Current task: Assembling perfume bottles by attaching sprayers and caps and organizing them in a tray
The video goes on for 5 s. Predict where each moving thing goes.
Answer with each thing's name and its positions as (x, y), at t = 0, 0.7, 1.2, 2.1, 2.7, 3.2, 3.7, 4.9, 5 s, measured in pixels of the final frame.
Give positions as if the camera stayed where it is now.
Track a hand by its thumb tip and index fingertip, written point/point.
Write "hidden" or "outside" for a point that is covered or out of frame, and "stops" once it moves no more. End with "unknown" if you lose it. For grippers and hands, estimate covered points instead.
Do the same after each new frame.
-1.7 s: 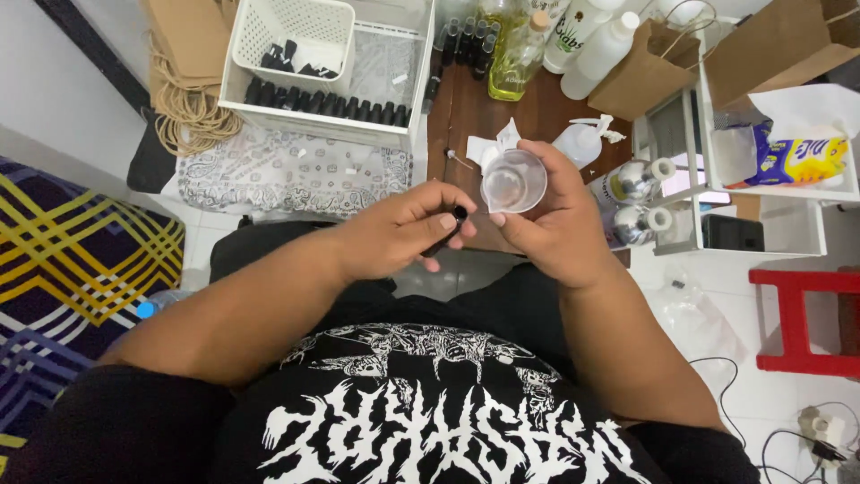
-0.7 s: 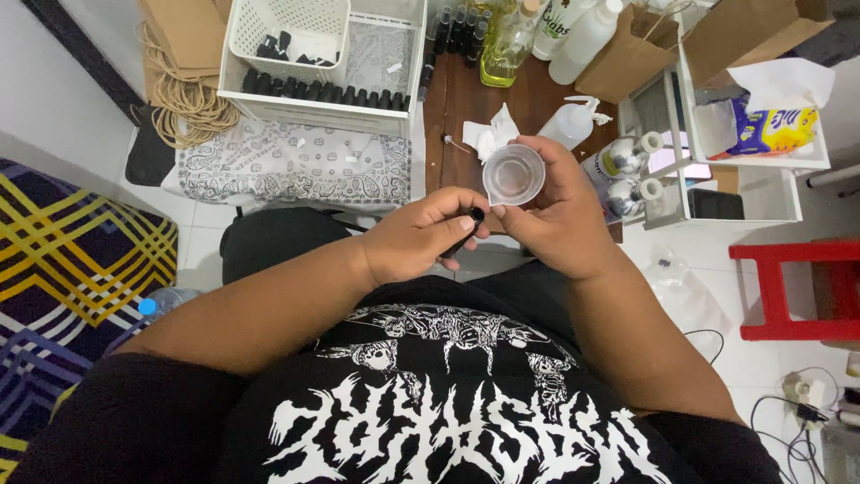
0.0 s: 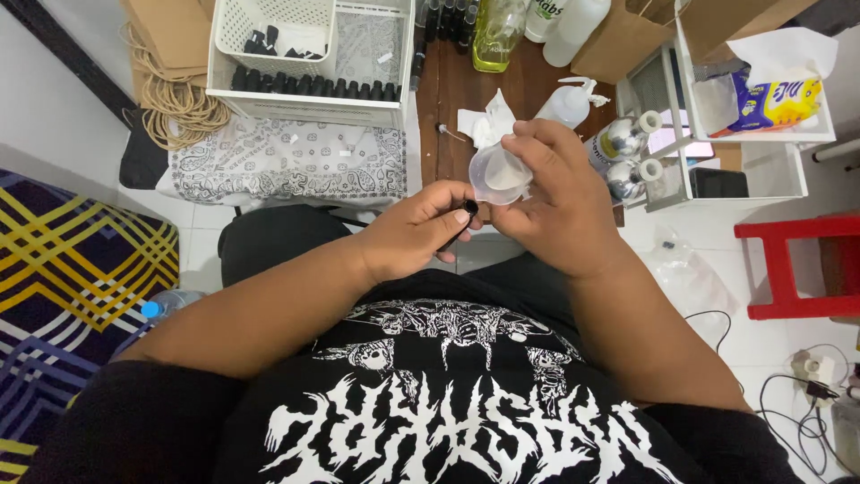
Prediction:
right hand: (497, 187)/(507, 136) (496, 190)/(497, 140) (497, 190)/(495, 144) (493, 191)/(495, 146) (495, 189)/(495, 147) (501, 192)/(500, 155) (492, 192)/(491, 159) (479, 181)/(473, 169) (473, 184)/(473, 167)

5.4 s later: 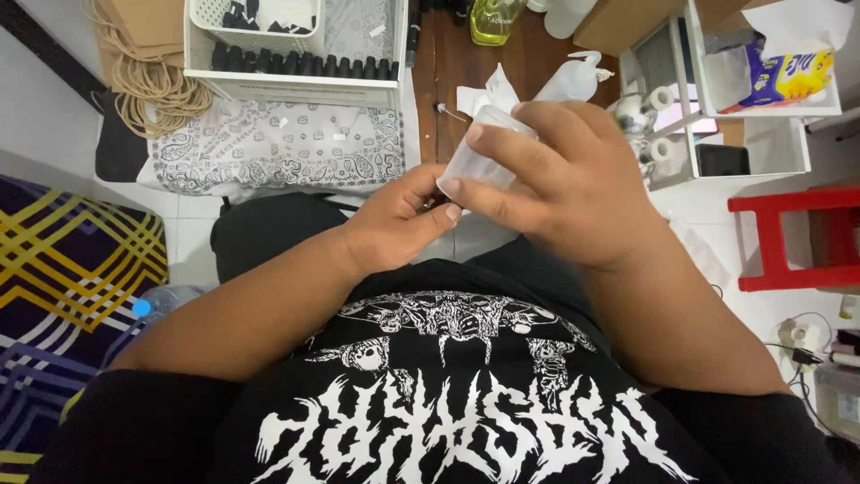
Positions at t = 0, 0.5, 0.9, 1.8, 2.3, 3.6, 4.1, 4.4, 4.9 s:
clear plastic measuring cup: (484, 159) (507, 134) (493, 147) stops
small black perfume bottle: (434, 202) (448, 158) (418, 136) (419, 134) stops
left hand: (456, 210)/(468, 184) (455, 167)/(459, 150) (428, 146)/(423, 134) (429, 147)/(415, 124) (264, 21)/(261, 16) (254, 33)/(247, 15) (270, 6)/outside (272, 15)/(277, 19) outside
right hand: (482, 169)/(453, 180) (501, 151)/(523, 113) (489, 165)/(501, 134) (463, 207)/(460, 196) (465, 196)/(478, 201) stops

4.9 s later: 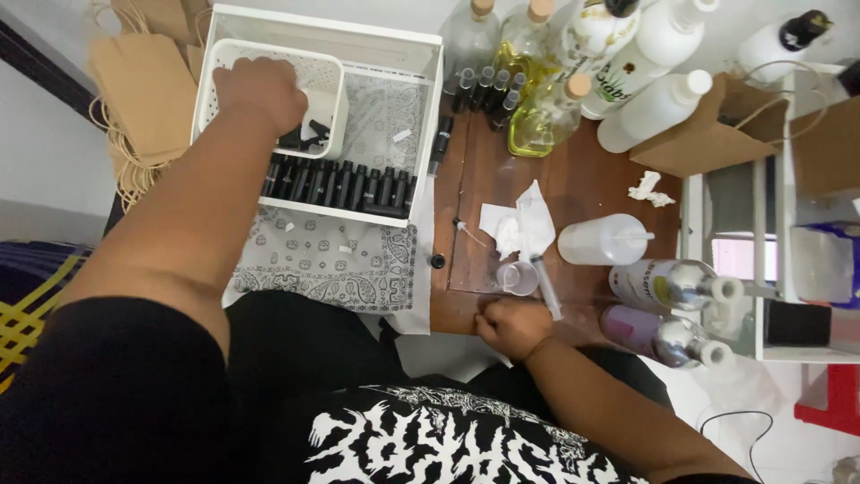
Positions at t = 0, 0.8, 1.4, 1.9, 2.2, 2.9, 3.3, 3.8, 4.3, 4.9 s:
black sprayer head: hidden hidden hidden hidden hidden hidden (333, 120) (450, 368) outside outside
thin white dip tube: hidden (493, 384) (530, 326) (516, 316) (516, 323) hidden hidden (531, 369) outside outside
black sprayer head: hidden (453, 406) (344, 263) (286, 186) (259, 150) hidden hidden hidden hidden hidden
left hand: (289, 94)/(283, 99) (463, 410)/(465, 407) (373, 317)/(372, 282) (298, 244)/(284, 218) (265, 160)/(266, 149) (298, 129)/(293, 123) (348, 140)/(336, 120) (455, 379)/(482, 348) outside outside
right hand: (476, 319)/(491, 323) (487, 411)/(475, 371) (522, 337)/(523, 339) (517, 323)/(520, 320) (516, 332)/(525, 331) (514, 341)/(510, 337) (508, 343)/(503, 337) (532, 373)/(540, 362) outside outside

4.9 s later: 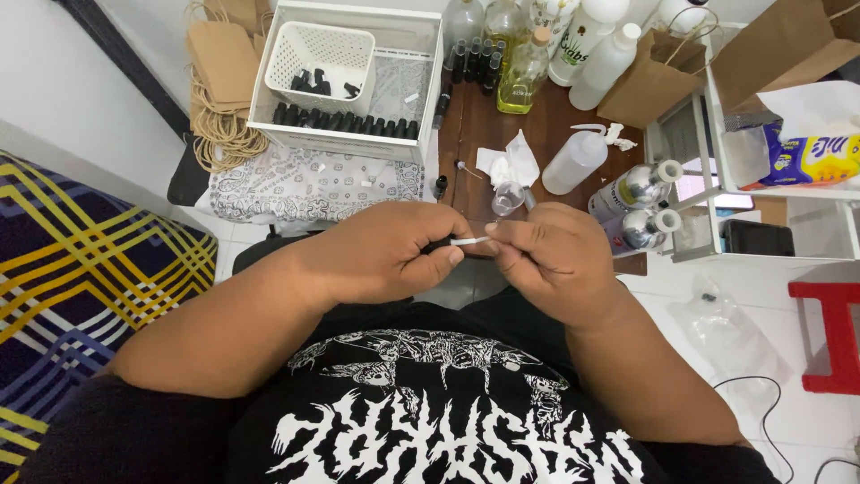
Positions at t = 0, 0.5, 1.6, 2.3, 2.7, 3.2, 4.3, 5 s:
black sprayer head: (442, 243) (437, 252) (436, 248) (429, 256) hidden hidden (485, 207) (525, 198)
thin white dip tube: (481, 239) (470, 249) (486, 241) (460, 253) (450, 252) hidden hidden hidden
left hand: (462, 246)/(468, 247) (453, 263)/(463, 253) (456, 260)/(456, 246) (449, 258)/(440, 267) (443, 252)/(419, 261) (425, 251)/(409, 252) (449, 202)/(441, 175) (457, 198)/(457, 180)
right hand: (496, 235)/(490, 228) (478, 245)/(478, 248) (477, 236)/(472, 239) (467, 248)/(467, 246) (460, 250)/(462, 255) (452, 242)/(452, 254) (478, 228)/(481, 212) (520, 208)/(522, 203)

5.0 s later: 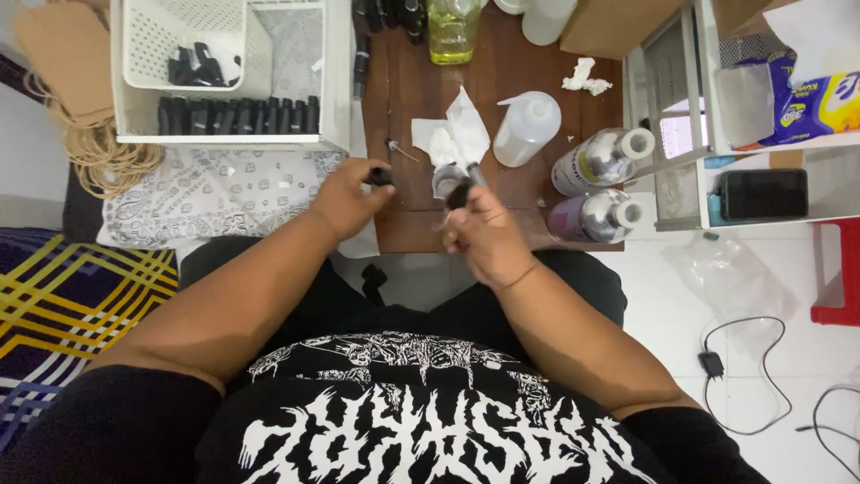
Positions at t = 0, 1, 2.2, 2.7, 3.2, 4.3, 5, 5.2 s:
small black perfume bottle: (376, 177) (245, 375) (220, 385) (260, 355) (280, 347) (259, 356) (445, 259) (461, 252)
black sprayer head: (458, 195) (327, 323) (291, 342) (301, 329) (307, 332) (324, 310) (467, 214) (486, 213)
left hand: (389, 192)/(388, 169) (308, 343)/(334, 312) (299, 343)/(297, 321) (322, 329)/(320, 303) (339, 332)/(331, 299) (330, 321)/(325, 285) (288, 245)/(308, 244) (276, 218)/(291, 231)
right hand: (452, 210)/(455, 201) (318, 337)/(312, 305) (258, 354)/(315, 354) (285, 342)/(304, 322) (282, 334)/(328, 338) (284, 340)/(298, 324) (502, 192)/(462, 213) (494, 189)/(479, 210)

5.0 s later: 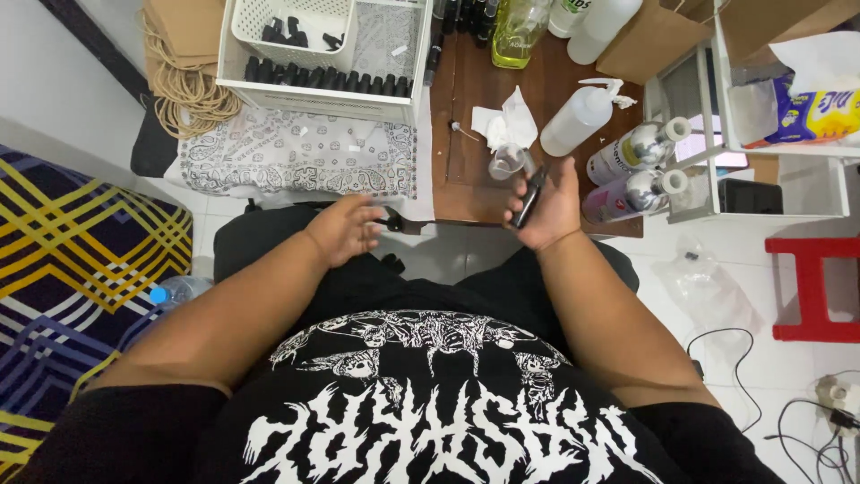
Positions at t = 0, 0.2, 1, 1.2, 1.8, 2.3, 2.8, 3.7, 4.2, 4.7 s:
small black perfume bottle: (524, 208) (529, 211) (541, 202) (543, 200) (540, 193) (544, 198) (550, 203) (492, 241) (519, 214) (483, 130)
black sprayer head: (537, 179) (546, 185) (555, 179) (557, 175) (558, 169) (559, 175) (565, 182) (541, 188) (527, 192) (496, 117)
small clear cap: hidden hidden hidden hidden hidden hidden hidden (488, 212) (529, 187) (498, 113)
left hand: (368, 194)/(377, 202) (351, 174)/(361, 190) (371, 187)/(342, 167) (362, 183)/(333, 162) (342, 146)/(328, 121) (316, 149)/(318, 144) (331, 128)/(325, 120) (490, 232)/(491, 202) (371, 175)/(377, 182) (374, 167)/(382, 178)
right hand: (572, 159)/(532, 178) (555, 164)/(540, 181) (563, 158)/(551, 169) (565, 155)/(552, 167) (568, 151)/(551, 165) (569, 156)/(549, 169) (578, 164)/(558, 173) (487, 206)/(476, 228) (530, 166)/(519, 187) (486, 126)/(491, 111)

